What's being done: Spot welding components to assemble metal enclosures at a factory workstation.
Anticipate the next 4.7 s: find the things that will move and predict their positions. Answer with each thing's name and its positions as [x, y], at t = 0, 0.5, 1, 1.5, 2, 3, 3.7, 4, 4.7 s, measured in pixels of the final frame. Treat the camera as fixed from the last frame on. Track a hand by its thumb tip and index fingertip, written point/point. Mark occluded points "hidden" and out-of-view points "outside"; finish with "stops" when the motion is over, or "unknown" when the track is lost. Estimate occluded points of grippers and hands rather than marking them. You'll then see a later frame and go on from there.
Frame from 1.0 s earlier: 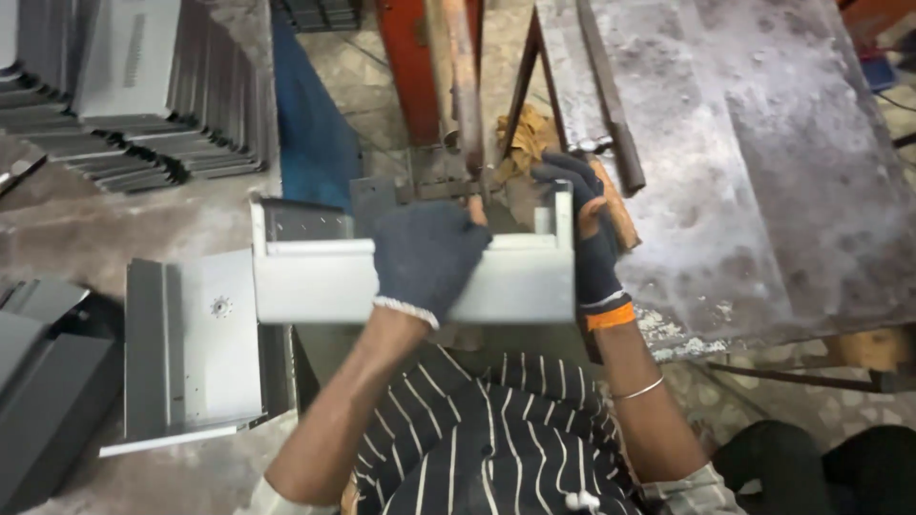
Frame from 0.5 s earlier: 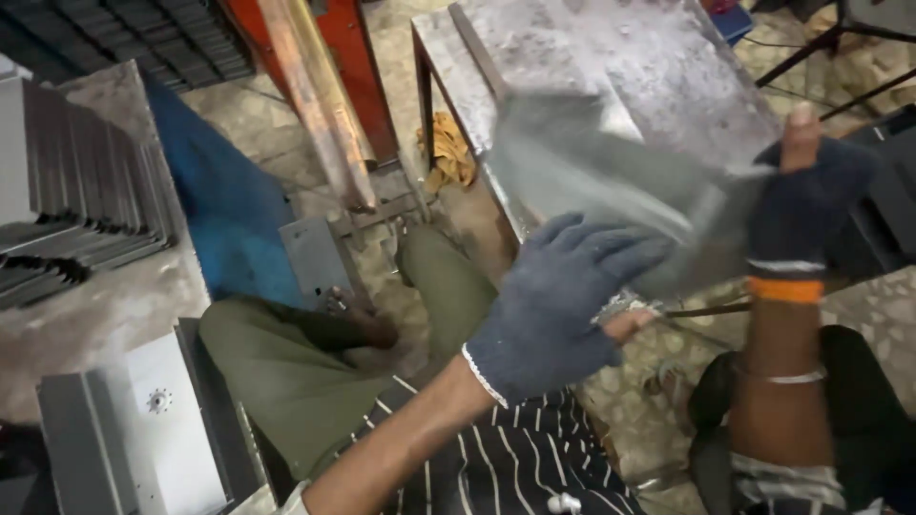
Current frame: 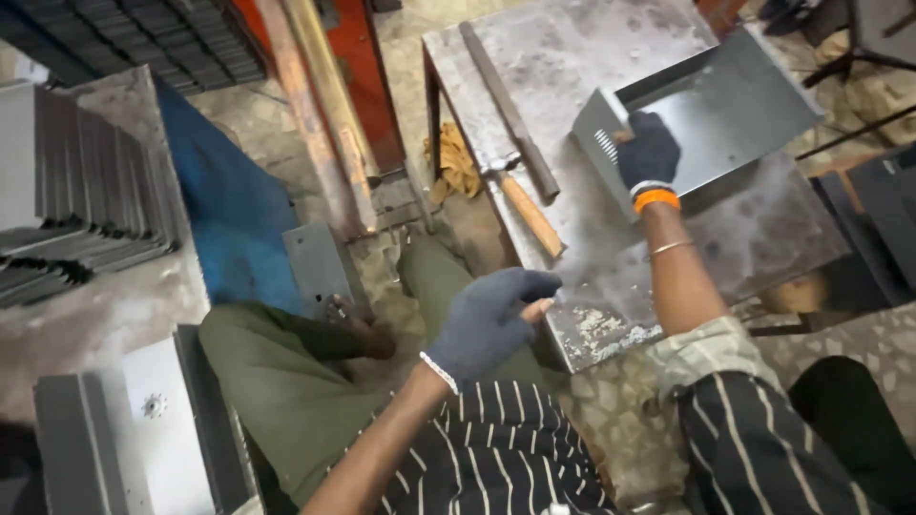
gray metal enclosure with vented side: [697, 122] [636, 163] stops
bent sheet metal enclosure body: [132, 425] [132, 425] [86, 482] outside [159, 315] outside [398, 149] [379, 148] [329, 214]
vented metal side panel: [17, 157] [17, 157] [17, 157] [17, 157] outside [189, 320] [256, 282] [267, 275] [327, 267]
left hand: [551, 306]/[552, 281] [237, 333]/[244, 318] [191, 432]/[157, 439] [80, 327]/[79, 306] [60, 175]/[49, 173] [221, 310]/[240, 292] [280, 284]/[307, 262] [276, 281]/[316, 252] [303, 280]/[348, 288]
right hand: [613, 133]/[626, 126] [461, 212]/[473, 212] [237, 376]/[218, 347] [271, 410]/[236, 346] [332, 341]/[352, 275] [179, 309]/[240, 232] [475, 127]/[517, 92] [493, 161]/[483, 121] [431, 260]/[419, 240]

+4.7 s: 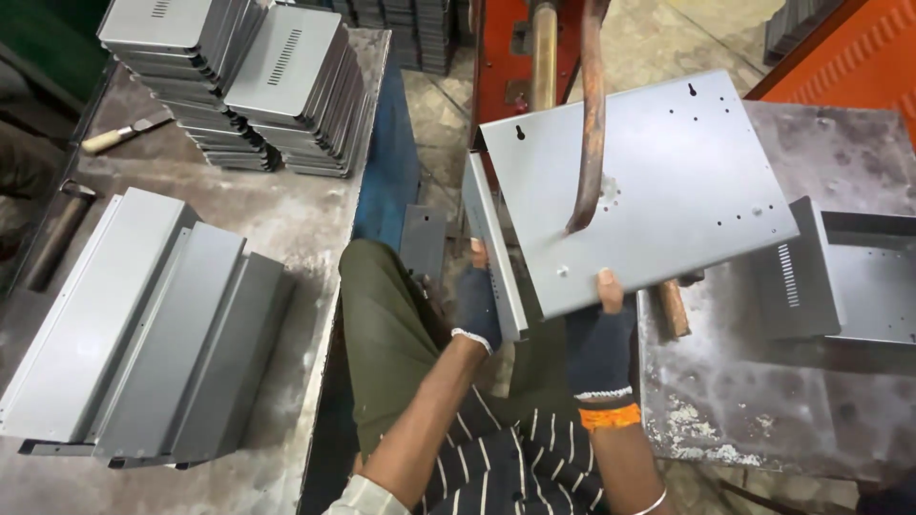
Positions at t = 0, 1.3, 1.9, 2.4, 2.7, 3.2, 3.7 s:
bent sheet metal enclosure body: [637, 189] [652, 172] [668, 153] [672, 146] [672, 148] [673, 154] [636, 180]
vented metal side panel: [494, 243] [516, 191] [534, 175] [538, 165] [539, 166] [528, 186] [591, 275]
left hand: [475, 243]/[501, 268] [557, 281]/[504, 190] [569, 266]/[516, 170] [570, 260]/[523, 156] [567, 268]/[523, 159] [568, 288]/[519, 183] [517, 215]/[522, 173]
right hand: [609, 275]/[597, 256] [623, 224]/[606, 204] [639, 217]/[620, 190] [642, 215]/[623, 193] [629, 210]/[608, 184] [641, 236]/[625, 218] [701, 250]/[676, 233]

